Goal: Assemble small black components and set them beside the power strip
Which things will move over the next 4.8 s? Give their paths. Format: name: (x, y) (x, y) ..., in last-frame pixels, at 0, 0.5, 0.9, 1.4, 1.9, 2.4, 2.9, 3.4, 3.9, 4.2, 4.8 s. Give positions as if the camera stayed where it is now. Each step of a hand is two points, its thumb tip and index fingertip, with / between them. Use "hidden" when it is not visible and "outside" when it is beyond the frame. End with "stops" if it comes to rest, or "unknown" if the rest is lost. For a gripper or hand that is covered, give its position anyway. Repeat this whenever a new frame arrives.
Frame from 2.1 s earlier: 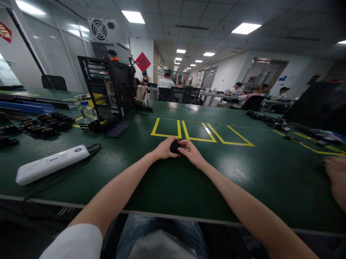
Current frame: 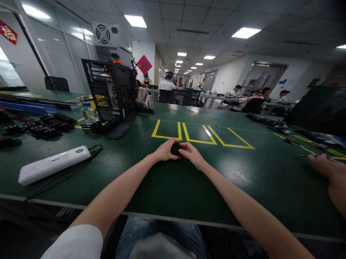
small black component assembly: (176, 149) (176, 149) (176, 149) (175, 148) (176, 149) (176, 149) (175, 149) (174, 149) (182, 162) (175, 173) (92, 177)
left hand: (180, 158)/(180, 144) (180, 158)/(180, 144) (180, 158)/(180, 144) (179, 158)/(180, 144) (180, 158)/(180, 144) (180, 158)/(180, 144) (179, 157)/(178, 143) (178, 156)/(176, 144) (187, 172)/(194, 157) (180, 185)/(185, 171) (99, 182)/(104, 169)
right hand: (181, 151)/(180, 146) (181, 150)/(180, 145) (181, 152)/(181, 147) (180, 154)/(181, 146) (181, 152)/(180, 146) (181, 151)/(180, 146) (181, 156)/(180, 150) (183, 159)/(182, 148) (187, 167)/(184, 144) (181, 179)/(174, 154) (181, 162)/(177, 155)

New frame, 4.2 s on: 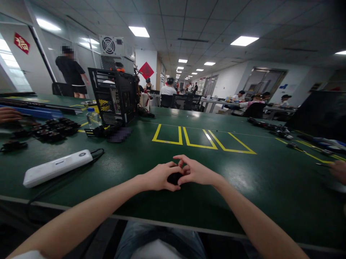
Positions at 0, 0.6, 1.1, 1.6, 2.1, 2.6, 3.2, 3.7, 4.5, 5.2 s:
small black component assembly: (175, 178) (94, 180) (79, 183) (180, 157) (177, 155) stops
left hand: (179, 190)/(185, 176) (101, 186)/(105, 173) (86, 187)/(93, 175) (182, 164)/(186, 153) (180, 164)/(183, 148) (178, 164)/(180, 149) stops
right hand: (180, 184)/(174, 159) (181, 167)/(177, 159) (179, 167)/(176, 163) (182, 153)/(180, 150) (181, 154)/(182, 149) (178, 157)/(178, 152) (178, 156)/(178, 151) (178, 159)/(179, 153) (178, 156)/(179, 151) (178, 156)/(179, 151)

